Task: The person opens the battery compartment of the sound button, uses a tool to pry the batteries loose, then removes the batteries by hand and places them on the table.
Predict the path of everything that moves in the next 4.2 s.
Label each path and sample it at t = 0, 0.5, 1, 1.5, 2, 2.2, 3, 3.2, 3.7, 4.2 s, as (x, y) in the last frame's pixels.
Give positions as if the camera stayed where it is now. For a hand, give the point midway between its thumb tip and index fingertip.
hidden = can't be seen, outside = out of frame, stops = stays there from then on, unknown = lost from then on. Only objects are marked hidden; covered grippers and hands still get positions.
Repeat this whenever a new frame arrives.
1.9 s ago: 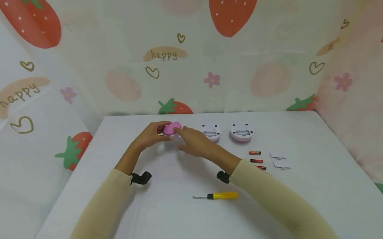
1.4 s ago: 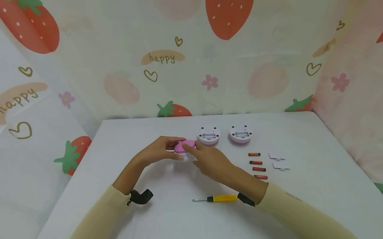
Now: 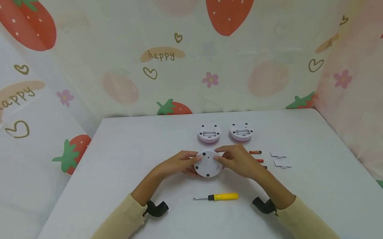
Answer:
left hand: (201, 157) (200, 157) (200, 157) (200, 155) (202, 160) (203, 161) stops
right hand: (210, 154) (211, 157) (209, 160) (211, 162) (213, 162) (213, 163) (206, 165) (205, 166) (206, 172) (207, 176)

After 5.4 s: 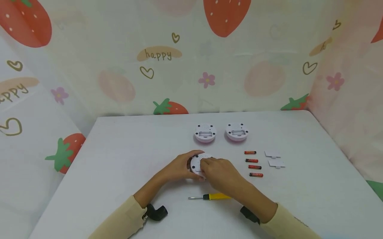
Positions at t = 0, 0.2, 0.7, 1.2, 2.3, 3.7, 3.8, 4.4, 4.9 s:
white battery cover: (199, 169) (199, 168) (199, 169) (200, 168) (235, 175) (274, 176) stops
right hand: (201, 169) (202, 167) (203, 168) (204, 168) (235, 173) (272, 177) (272, 177) (271, 176) (247, 175)

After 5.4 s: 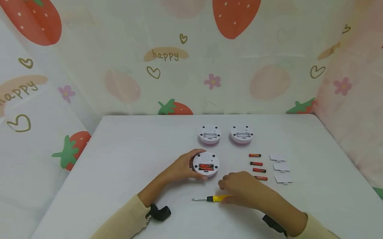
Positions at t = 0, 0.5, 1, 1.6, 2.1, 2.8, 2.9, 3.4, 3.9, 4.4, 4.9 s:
yellow-handled screwdriver: (215, 199) (215, 198) (214, 197) (220, 169) (225, 157) (229, 159) stops
right hand: (219, 193) (216, 197) (214, 193) (220, 170) (224, 156) (223, 157) stops

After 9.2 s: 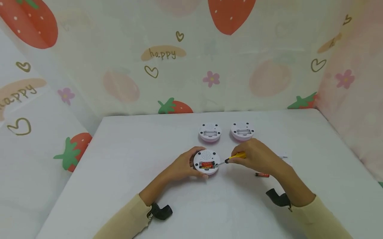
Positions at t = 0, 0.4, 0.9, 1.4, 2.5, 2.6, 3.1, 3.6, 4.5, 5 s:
yellow-handled screwdriver: (231, 159) (232, 161) (234, 163) (236, 169) (217, 199) (216, 200) (215, 202) (216, 205) stops
red and black battery: (207, 163) (207, 163) (207, 163) (207, 163) (207, 163) (207, 163) (207, 163) (207, 163) (206, 163) (219, 160)
right hand: (225, 159) (227, 163) (231, 164) (232, 169) (215, 196) (214, 196) (211, 198) (210, 175) (209, 161) (220, 160)

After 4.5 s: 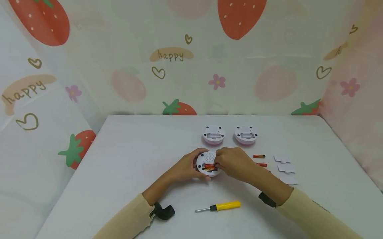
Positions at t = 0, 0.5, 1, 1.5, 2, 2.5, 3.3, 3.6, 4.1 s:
red and black battery: (210, 165) (223, 163) (244, 175) (259, 184) (264, 187) (265, 187) (264, 188) hidden hidden
right hand: (213, 163) (224, 162) (245, 174) (258, 182) (262, 184) (263, 184) (216, 164) (209, 164) (209, 166)

